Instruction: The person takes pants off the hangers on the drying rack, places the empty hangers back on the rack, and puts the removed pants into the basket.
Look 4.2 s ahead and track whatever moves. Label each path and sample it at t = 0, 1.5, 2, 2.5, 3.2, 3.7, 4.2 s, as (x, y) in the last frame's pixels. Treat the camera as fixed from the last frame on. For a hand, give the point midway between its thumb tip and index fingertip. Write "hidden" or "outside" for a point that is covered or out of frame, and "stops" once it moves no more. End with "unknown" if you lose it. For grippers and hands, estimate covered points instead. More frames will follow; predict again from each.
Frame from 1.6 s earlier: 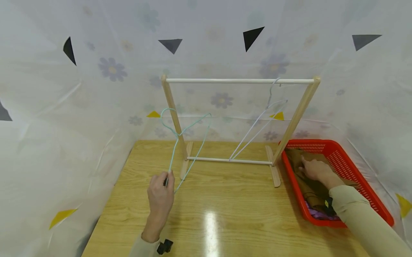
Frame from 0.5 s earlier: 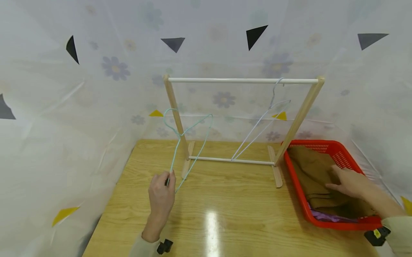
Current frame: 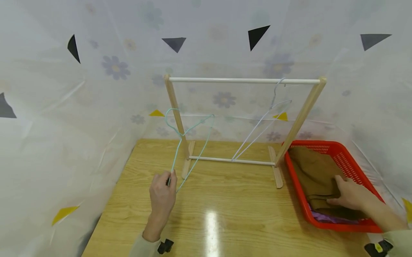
right hand: (334, 191) (325, 198) (326, 198) unknown

